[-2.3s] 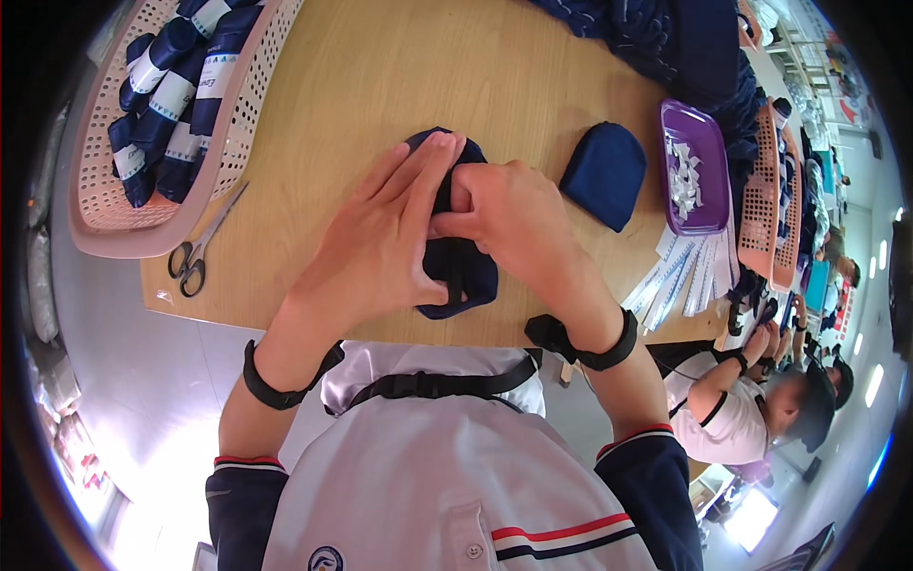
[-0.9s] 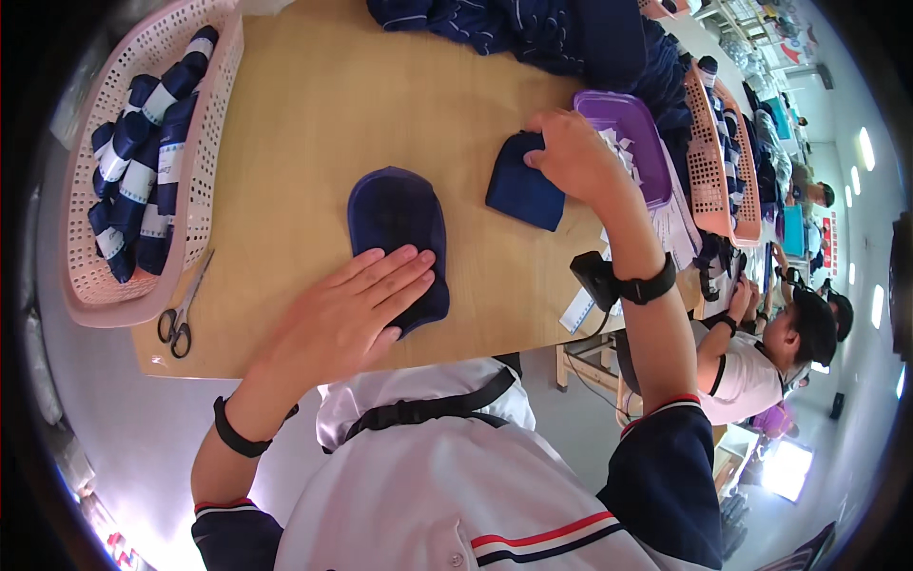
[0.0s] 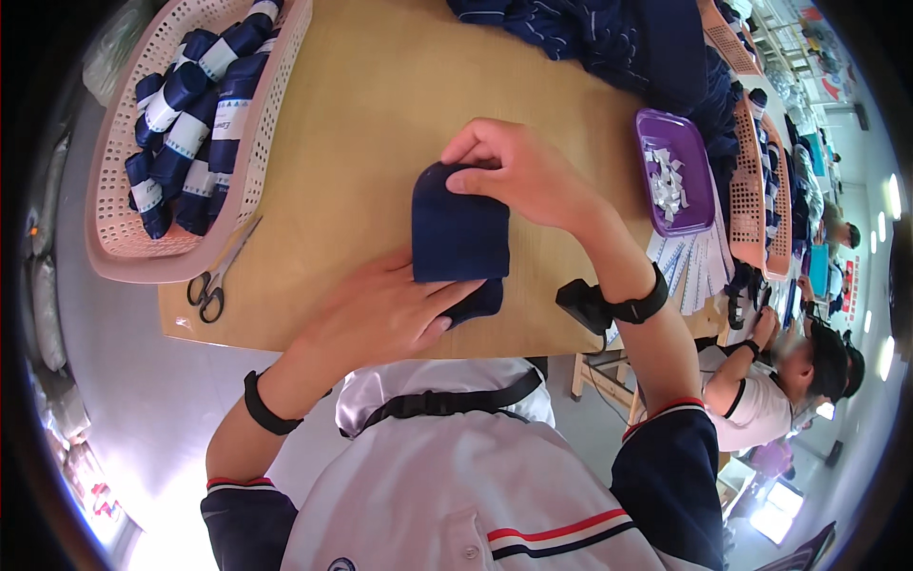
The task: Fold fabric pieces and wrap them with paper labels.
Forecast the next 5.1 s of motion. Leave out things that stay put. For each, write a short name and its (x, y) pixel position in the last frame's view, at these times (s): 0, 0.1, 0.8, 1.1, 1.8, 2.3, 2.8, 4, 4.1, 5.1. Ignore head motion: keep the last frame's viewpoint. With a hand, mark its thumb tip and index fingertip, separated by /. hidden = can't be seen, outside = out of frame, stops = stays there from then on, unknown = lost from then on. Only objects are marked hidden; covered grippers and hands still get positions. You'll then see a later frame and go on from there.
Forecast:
long navy fabric piece: (478, 297) (476, 297) (469, 294) (453, 295) (458, 297) (466, 301) (468, 257) (466, 281) (467, 289) (455, 302)
short navy fabric piece: (459, 226) (456, 224) (450, 250) (432, 259) (430, 254) (431, 215) (460, 194) hidden hidden hidden
left hand: (440, 322)/(482, 273) (440, 324)/(480, 273) (440, 329)/(474, 274) (430, 349)/(461, 295) (447, 387)/(502, 359) (439, 333)/(479, 263) (451, 316)/(491, 239) (441, 321)/(499, 270) (442, 326)/(498, 276) (453, 272)/(460, 260)
right hand: (453, 184)/(450, 165) (452, 182)/(450, 159) (433, 237)/(389, 215) (406, 255)/(370, 216) (432, 272)/(386, 207) (444, 254)/(402, 172) (460, 183)/(445, 167) (481, 228)/(469, 207) (480, 226)/(467, 207) (477, 285)/(473, 278)

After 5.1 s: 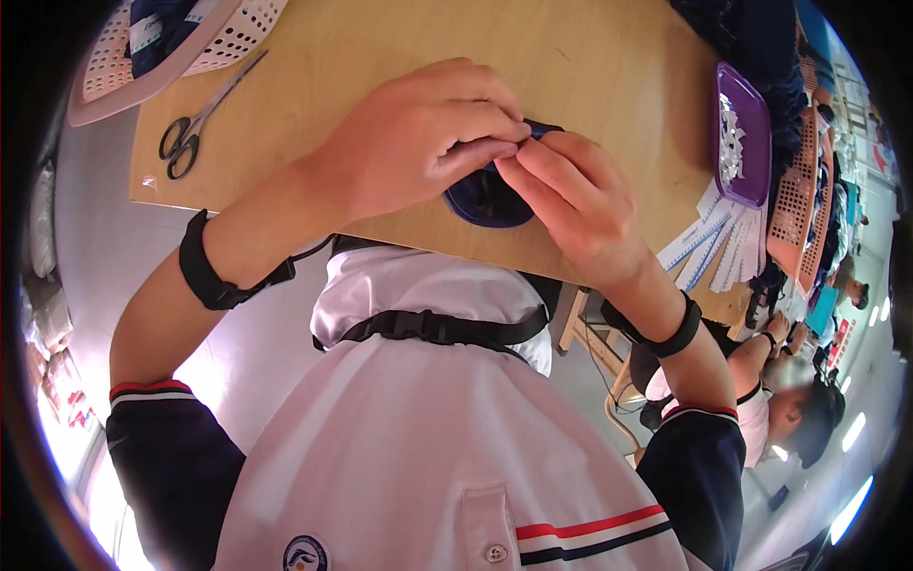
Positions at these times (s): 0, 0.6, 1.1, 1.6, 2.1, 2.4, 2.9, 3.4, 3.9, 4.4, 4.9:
long navy fabric piece: (488, 188) (517, 182) (515, 148) (544, 164) (523, 204) (562, 206) (561, 191) (551, 181) (621, 282) (572, 350) (579, 149)
white and blue paper label: (690, 238) (690, 238) (690, 238) (690, 238) (690, 238) (690, 238) (690, 238) (691, 253) (636, 163) (607, 176) (634, 172)
left hand: (493, 151)/(508, 136) (478, 200)/(509, 169) (482, 183)/(507, 180) (503, 153)/(537, 118) (476, 207)/(506, 142) (576, 244)/(526, 154) (581, 223)/(552, 158) (561, 206)/(547, 153) (625, 358)/(621, 253) (551, 367)/(588, 311) (547, 184)/(571, 144)
right hand: (520, 175)/(518, 163) (514, 163)/(513, 129) (524, 158)/(514, 125) (547, 161)/(530, 136) (531, 217)/(538, 175) (566, 205)/(580, 102) (671, 246)/(705, 209) (601, 306)/(624, 280) (609, 360)/(622, 352) (583, 246)/(562, 206) (654, 197)/(681, 102)

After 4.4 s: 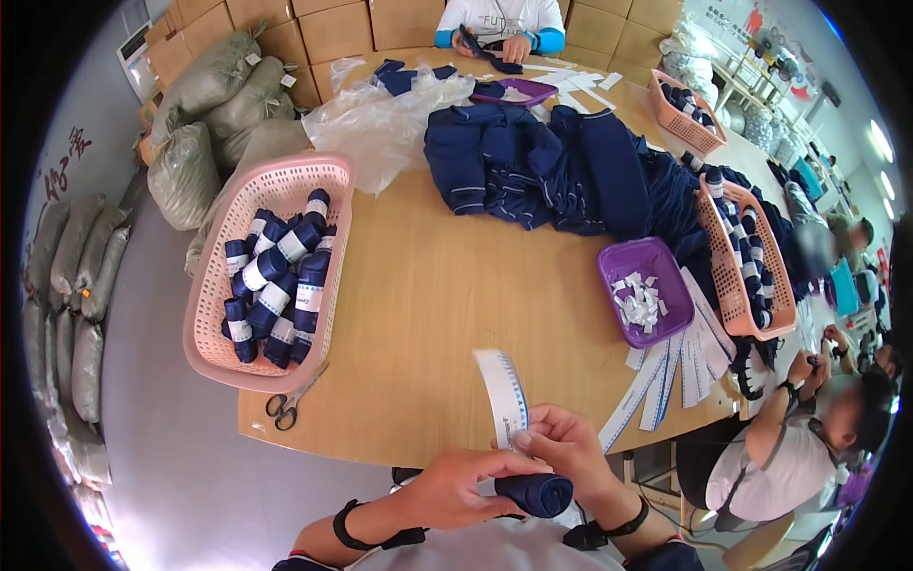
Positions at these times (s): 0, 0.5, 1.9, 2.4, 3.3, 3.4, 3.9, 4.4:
long navy fabric piece: (534, 494) (494, 393) (531, 379) (557, 388) (566, 401) (563, 404) (560, 398) (556, 394)
white and blue paper label: (505, 403) (481, 410) (496, 391) (513, 391) (523, 413) (531, 406) (521, 430) (529, 433)
left hand: (523, 507)/(536, 470) (477, 418)/(494, 389) (507, 412)/(503, 389) (535, 380)/(524, 372) (537, 408)/(527, 393) (539, 416)/(534, 401) (538, 426)/(531, 412) (530, 420)/(533, 414)
right hand: (521, 437)/(508, 420) (520, 406)/(515, 356) (516, 391)/(528, 348) (556, 405)/(559, 351) (554, 430)/(575, 365) (551, 440)/(566, 371) (550, 441)/(554, 367) (551, 425)/(545, 364)

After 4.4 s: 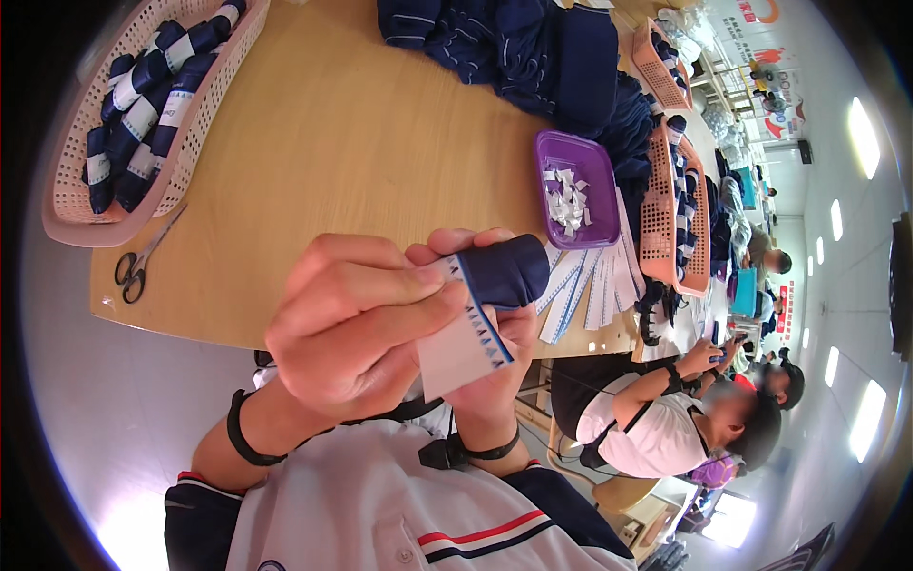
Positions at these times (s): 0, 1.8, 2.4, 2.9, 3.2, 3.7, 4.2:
long navy fabric piece: (488, 276) (470, 263) (396, 297) (456, 259) (468, 269) (531, 275) (504, 303)
white and blue paper label: (462, 331) (448, 267) (427, 317) (434, 285) (457, 268) (525, 282) (497, 324)
small white backing paper scrap: hidden hidden hidden (432, 350) (429, 350) (425, 406) (388, 337)
left hand: (441, 308)/(454, 299) (404, 251)/(418, 233) (350, 269)/(360, 263) (414, 329)/(389, 315) (423, 328)/(403, 330) (406, 378)/(411, 386) (367, 342)/(357, 332)
right hand: (478, 321)/(476, 231) (487, 279)/(480, 215) (386, 330)/(432, 267) (448, 273)/(446, 199) (471, 273)/(466, 208) (587, 265)/(538, 197) (573, 270)/(490, 202)

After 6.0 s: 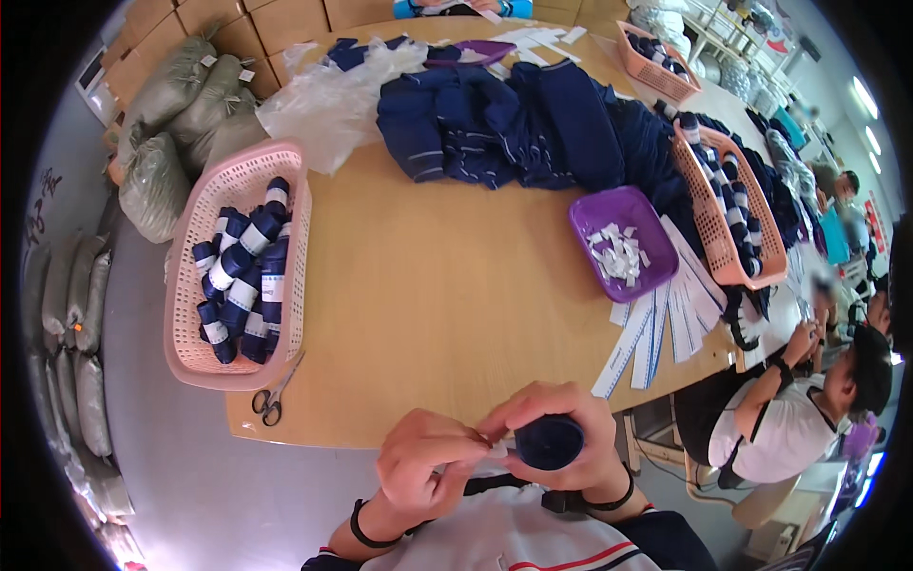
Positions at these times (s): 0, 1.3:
long navy fabric piece: (548, 443) (486, 429)
left hand: (474, 442)/(477, 447) (488, 466)/(510, 445)
right hand: (500, 460)/(509, 420) (482, 382)/(455, 406)

